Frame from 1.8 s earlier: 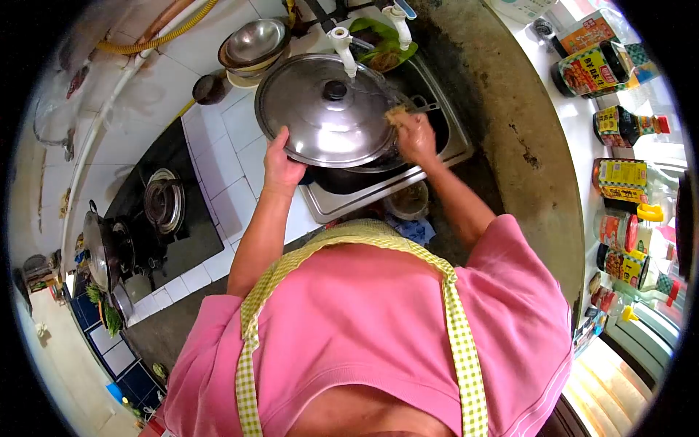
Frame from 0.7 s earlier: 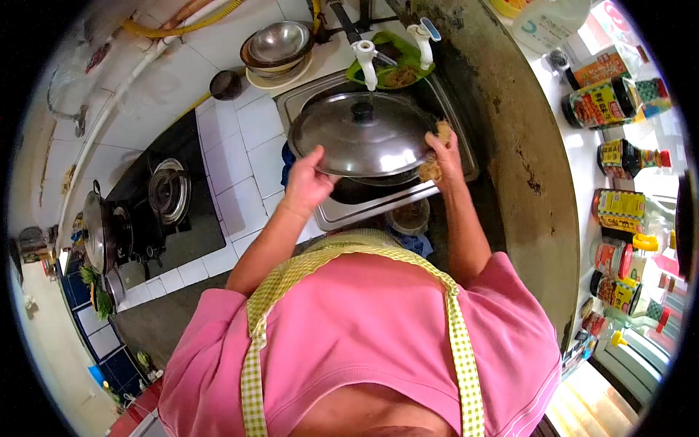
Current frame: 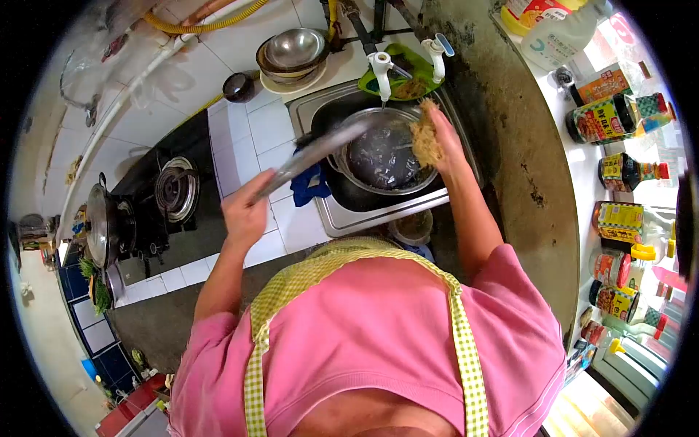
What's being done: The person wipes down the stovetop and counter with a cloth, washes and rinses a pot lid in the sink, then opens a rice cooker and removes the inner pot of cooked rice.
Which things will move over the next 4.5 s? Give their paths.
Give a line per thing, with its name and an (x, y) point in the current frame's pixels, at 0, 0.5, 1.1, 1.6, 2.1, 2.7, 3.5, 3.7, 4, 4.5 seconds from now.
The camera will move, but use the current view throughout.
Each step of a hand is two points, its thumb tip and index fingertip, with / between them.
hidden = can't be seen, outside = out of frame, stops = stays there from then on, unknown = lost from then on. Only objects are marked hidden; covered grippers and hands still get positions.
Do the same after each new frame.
steel pot lid with black knob: (311, 156) (359, 144) (399, 152) (391, 129) (378, 134) (384, 141) (371, 122) (370, 123) (373, 134) (398, 147)
tan scrubbing sponge: (424, 140) (409, 128) (352, 115) (341, 153) (406, 98) (393, 79) (351, 163) (391, 165) (436, 133) (353, 106)
left hand: (266, 196)/(269, 179) (328, 173)/(323, 159) (358, 168)/(356, 153) (335, 139)/(351, 139) (342, 147)/(347, 146) (343, 149)/(354, 151) (334, 139)/(347, 141) (340, 150)/(343, 147) (344, 161)/(347, 157) (364, 172)/(368, 166)
right hand: (432, 111)/(420, 109) (413, 114)/(419, 108) (356, 115)/(350, 112) (346, 160)/(335, 151) (407, 102)/(412, 89) (397, 68)/(397, 63) (354, 177)/(352, 166) (399, 178)/(398, 163) (435, 132)/(436, 126) (359, 109)/(352, 104)

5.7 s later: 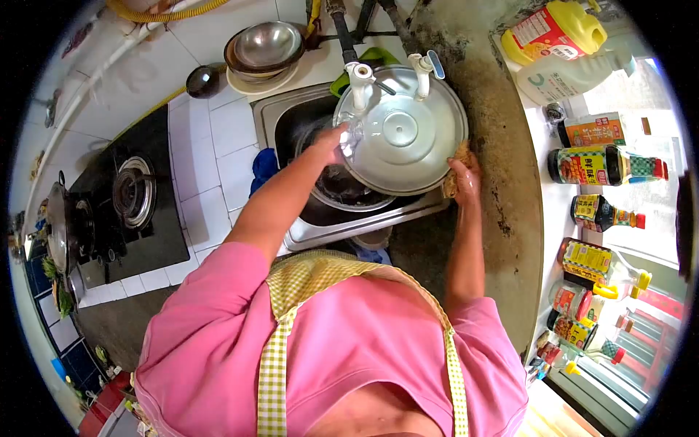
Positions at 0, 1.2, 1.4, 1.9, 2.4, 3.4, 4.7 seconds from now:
steel pot lid with black knob: (400, 130) (263, 144) (259, 140) (359, 170) (323, 164) (294, 147) (331, 155)
tan scrubbing sponge: (458, 166) (387, 152) (385, 140) (363, 113) (385, 159) (396, 164) (285, 141)
left hand: (348, 124)/(352, 130) (218, 177)/(215, 156) (224, 175)/(222, 162) (323, 197)/(327, 187) (293, 172)/(294, 168) (219, 172)/(225, 151) (295, 178)/(302, 154)
right hand: (451, 159)/(463, 149) (385, 147)/(391, 144) (376, 131)/(380, 126) (356, 113)/(356, 106) (385, 155)/(380, 147) (379, 147)/(375, 129) (293, 142)/(285, 136)

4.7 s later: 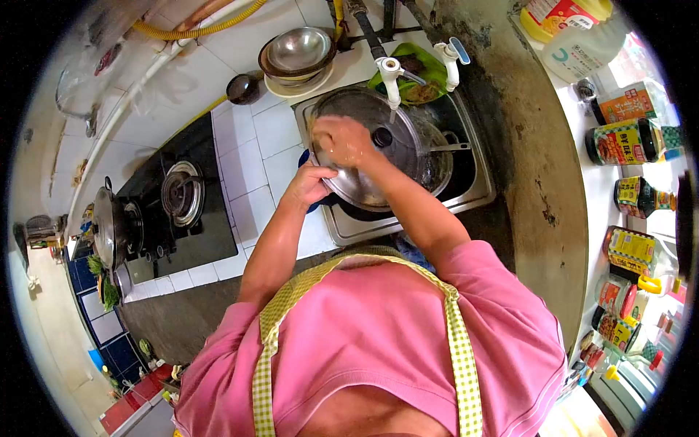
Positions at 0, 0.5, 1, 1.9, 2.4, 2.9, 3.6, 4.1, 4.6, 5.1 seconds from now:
steel pot lid with black knob: (366, 149) (358, 148) (375, 155) (356, 157) (347, 148) (302, 133) (316, 134) (324, 161) (327, 211) (255, 195)
tan scrubbing sponge: (320, 138) (413, 142) (330, 137) (331, 138) (380, 127) (420, 157) hidden hidden hidden hidden
left hand: (333, 173)/(338, 150) (323, 175)/(331, 156) (323, 147)/(357, 153) (304, 156)/(332, 153) (292, 156)/(318, 152) (266, 159)/(261, 148) (306, 181)/(289, 157) (314, 221)/(293, 190) (298, 276)/(274, 237) (236, 328)/(214, 295)
right hand: (327, 138)/(319, 134) (417, 144)/(414, 135) (338, 144)/(331, 139) (349, 153)/(340, 142) (389, 141)/(384, 130) (426, 142)/(423, 137) (421, 89)/(417, 78) (370, 151)/(369, 132) (345, 188)/(344, 169) (225, 199)/(231, 171)

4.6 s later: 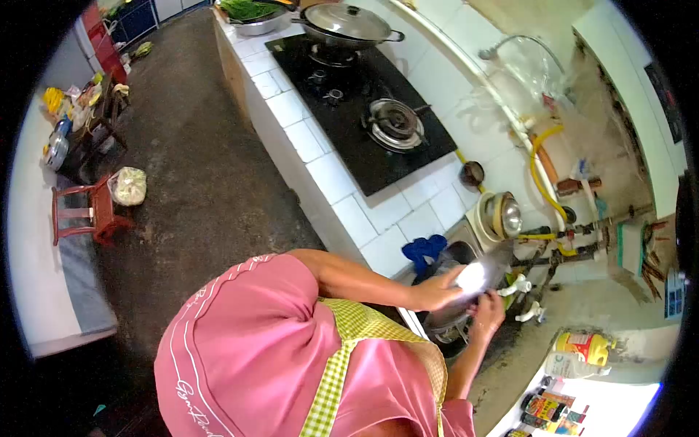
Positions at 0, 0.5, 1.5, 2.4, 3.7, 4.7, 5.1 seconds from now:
steel pot lid with black knob: (470, 286) (473, 235) (347, 21) stops
two-handled steel pot: (448, 320) (448, 320) (448, 320) (448, 320) (447, 297) (443, 291) (443, 291)
metal ladle: (451, 324) (451, 324) (451, 324) (451, 324) (451, 324) (433, 288) (427, 292)
left hand: (471, 293)/(476, 266) (374, 235)/(384, 199) (207, 136)/(206, 136) (313, 106)/(314, 113) (432, 261)/(431, 265) (428, 260)/(433, 249) (420, 250)/(424, 243)
right hand: (490, 294)/(495, 288) (496, 230)/(502, 227) (352, 7)/(357, 5) (402, 87)/(407, 88) (475, 328)/(476, 327) (439, 297)/(436, 302) (439, 308)/(438, 311)

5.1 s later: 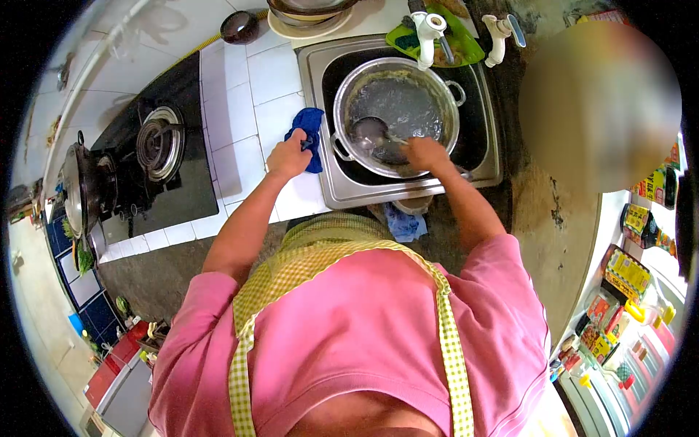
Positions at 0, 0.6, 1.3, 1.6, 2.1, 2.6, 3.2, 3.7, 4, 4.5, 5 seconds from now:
metal ladle: (384, 138) (384, 128) (457, 134) (430, 123) (402, 93) (382, 130) (386, 96) (448, 138) (441, 115) (402, 116) (411, 156)
dark blue cloth: (308, 134) (308, 135) (308, 133) (307, 133) (307, 133) (308, 133) (307, 133) (307, 132) (306, 133) (305, 157) (292, 200)
left hand: (307, 153)/(302, 141) (307, 151)/(303, 138) (308, 152)/(304, 136) (308, 152)/(303, 136) (308, 152)/(303, 137) (309, 152)/(304, 137) (307, 152)/(303, 136) (308, 152)/(303, 136) (308, 152)/(303, 137) (297, 174)/(298, 168) (270, 229)/(271, 225)
right hand: (406, 149)/(413, 147) (393, 138)/(393, 132) (475, 142)/(474, 141) (433, 136)/(434, 137) (396, 119)/(396, 115) (393, 143)/(394, 139) (401, 117)/(402, 113) (466, 140)/(467, 140) (450, 119)/(451, 121) (390, 117)/(390, 102) (298, 207)/(288, 194)

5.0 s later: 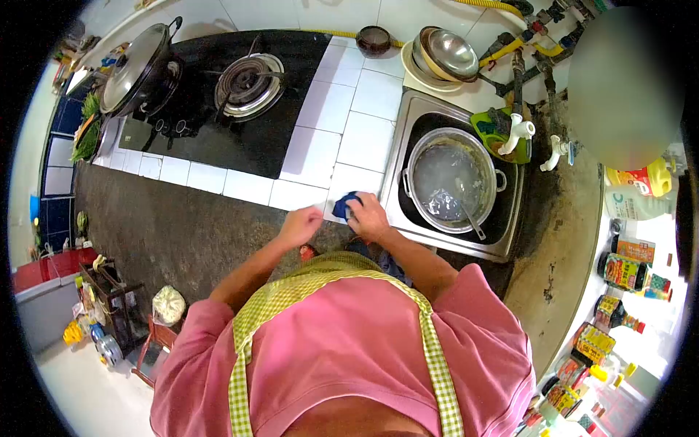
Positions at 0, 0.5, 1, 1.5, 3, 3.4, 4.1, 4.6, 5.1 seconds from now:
dark blue cloth: (346, 205) (321, 100) (336, 92) (354, 85) (267, 42) (301, 63) (208, 115) (274, 64) (189, 83)
black burner grate: (248, 84) (248, 84) (248, 84) (248, 84) (245, 81) (241, 82) (162, 145) (166, 177) (160, 206)
left hand: (321, 220)/(321, 217) (265, 279)/(268, 281) (285, 304)/(285, 305) (265, 265)/(272, 266) (215, 107)/(208, 109) (215, 85)/(209, 94) (135, 168)/(139, 181) (136, 207)/(140, 221) (141, 243)/(147, 255)
right hand: (353, 213)/(352, 197) (321, 115)/(316, 100) (308, 47)/(309, 40) (338, 98)/(345, 80) (265, 56)/(261, 56) (295, 82)/(295, 77) (216, 125)/(208, 121) (278, 60)/(277, 63) (196, 89)/(187, 88)

